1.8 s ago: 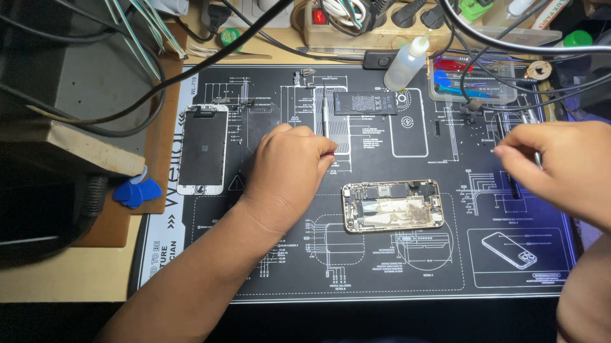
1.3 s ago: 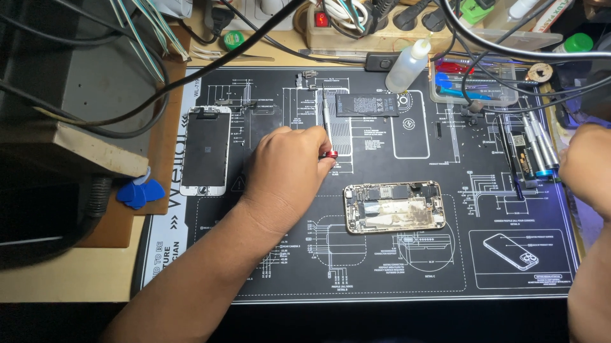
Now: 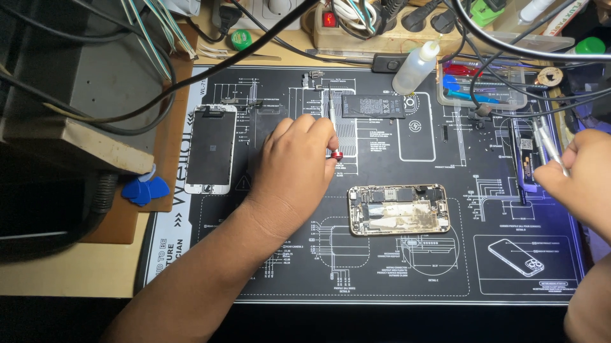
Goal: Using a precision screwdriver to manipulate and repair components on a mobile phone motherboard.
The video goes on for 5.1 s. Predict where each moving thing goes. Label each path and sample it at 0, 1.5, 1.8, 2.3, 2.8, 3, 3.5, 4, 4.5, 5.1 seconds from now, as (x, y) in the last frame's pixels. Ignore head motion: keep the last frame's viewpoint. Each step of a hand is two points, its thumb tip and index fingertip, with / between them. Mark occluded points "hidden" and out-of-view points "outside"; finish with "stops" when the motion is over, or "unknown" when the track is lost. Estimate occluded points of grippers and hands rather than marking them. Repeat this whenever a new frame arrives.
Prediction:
silver screwdriver with green cap: (553, 152) (457, 166) (434, 160) (389, 203) (384, 204) (379, 208) (381, 207) (386, 198) stops
left hand: (329, 163)/(329, 149) (358, 240)/(345, 188) (359, 238)/(341, 186) (355, 231)/(341, 190) (353, 229)/(340, 191) (356, 229)/(340, 190) (356, 232)/(340, 190) (357, 229)/(339, 190) (358, 238)/(340, 189) (358, 235)/(340, 190)
right hand: (549, 167)/(572, 172) (481, 138)/(465, 143) (420, 174)/(465, 110) (378, 212)/(406, 199) (376, 213)/(398, 203) (376, 217)/(391, 212) (385, 215)/(399, 211) (374, 207)/(404, 197) (377, 221)/(402, 204) (373, 219)/(405, 195)

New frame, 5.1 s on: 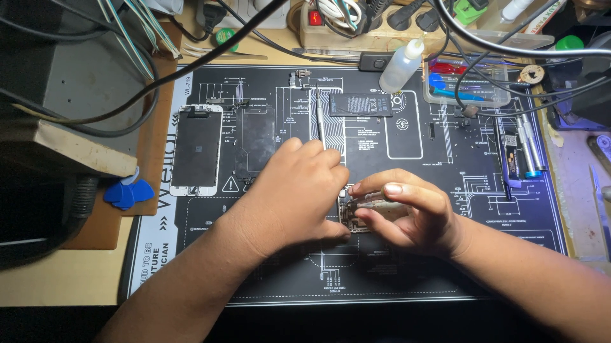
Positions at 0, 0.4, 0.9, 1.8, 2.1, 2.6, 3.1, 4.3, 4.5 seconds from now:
silver screwdriver with green cap: (374, 197) (379, 191) (453, 142) (430, 132) (429, 129) (412, 155) (424, 153) (407, 182) (382, 210)
left hand: (347, 233)/(329, 189) (347, 235)/(327, 189) (347, 239)/(327, 190) (348, 237)/(328, 189) (347, 237)/(327, 189) (349, 238)/(327, 190) (348, 237)/(328, 189) (349, 241)/(330, 186) (355, 188)/(359, 186)
right hand: (361, 216)/(391, 192) (373, 206)/(401, 183) (427, 142)/(439, 128) (409, 134)/(419, 130) (408, 131)/(419, 126) (388, 149)/(385, 143) (400, 148)/(392, 139) (395, 193)/(446, 183) (381, 214)/(375, 204)

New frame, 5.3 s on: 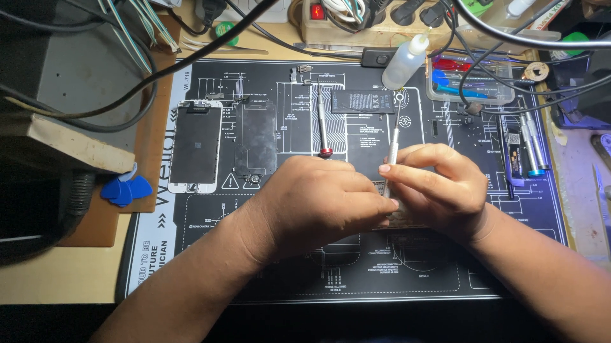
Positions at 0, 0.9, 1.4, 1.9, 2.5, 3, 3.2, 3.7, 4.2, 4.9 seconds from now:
silver screwdriver with green cap: (391, 160) (310, 120) (316, 122) (321, 121) (328, 115) stops
silver screwdriver with red cap: (322, 119) (322, 119) (327, 119) (330, 120) (342, 116) (342, 116) (341, 118) (361, 109) (415, 135) (425, 173)
left hand: (384, 209)/(383, 211) (313, 161)/(301, 161) (315, 150)/(303, 168) (319, 151)/(311, 169) (317, 149)/(316, 163) (341, 160)/(341, 150) (343, 150)/(345, 154) (351, 145)/(349, 154) (370, 191)/(370, 160) (344, 233)/(323, 195)
right hand: (388, 173)/(384, 171) (400, 158)/(399, 138) (390, 163)/(387, 142) (358, 183)/(343, 146) (356, 186)/(346, 146) (382, 161)/(372, 123) (383, 160)/(378, 126) (384, 151)/(369, 130) (414, 147)/(412, 140) (409, 183)/(451, 156)

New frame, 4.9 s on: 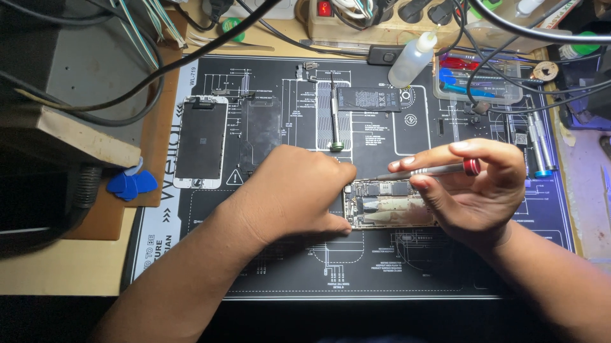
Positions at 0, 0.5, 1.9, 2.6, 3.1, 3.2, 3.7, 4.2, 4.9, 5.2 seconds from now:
silver screwdriver with red cap: (432, 171) (462, 200) (393, 188) (383, 196) (382, 195) (382, 194) (378, 197) stops
left hand: (349, 230)/(328, 191) (357, 247)/(341, 185) (346, 233)/(327, 186) (348, 227)/(329, 190) stops
right hand: (415, 181)/(459, 153) (523, 112)/(507, 112) (403, 189)/(389, 180) (386, 201)/(380, 187) (387, 199)/(379, 186) (388, 199)/(379, 187) (382, 206)/(383, 195) (381, 206)/(379, 193) stops

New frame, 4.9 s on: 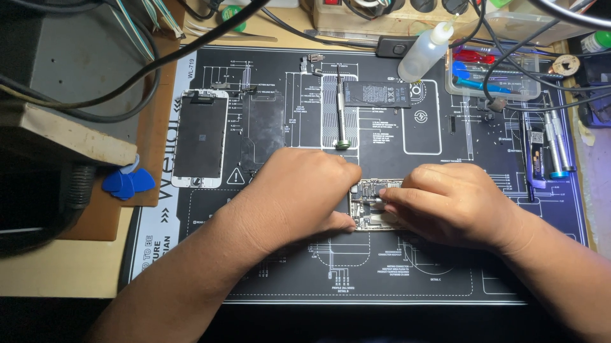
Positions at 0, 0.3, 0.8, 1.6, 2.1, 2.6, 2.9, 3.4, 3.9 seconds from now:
silver screwdriver with red cap: (381, 198) (383, 198) (384, 199) (395, 194) (410, 157) (408, 143) (395, 142) hidden hidden
right hand: (388, 208)/(386, 194) (389, 206)/(386, 193) (391, 208)/(384, 190) (411, 202)/(394, 185) (417, 153)/(410, 142) (418, 148)/(413, 133) (417, 164)/(398, 137) (417, 169)/(387, 132) (422, 175)/(391, 136)

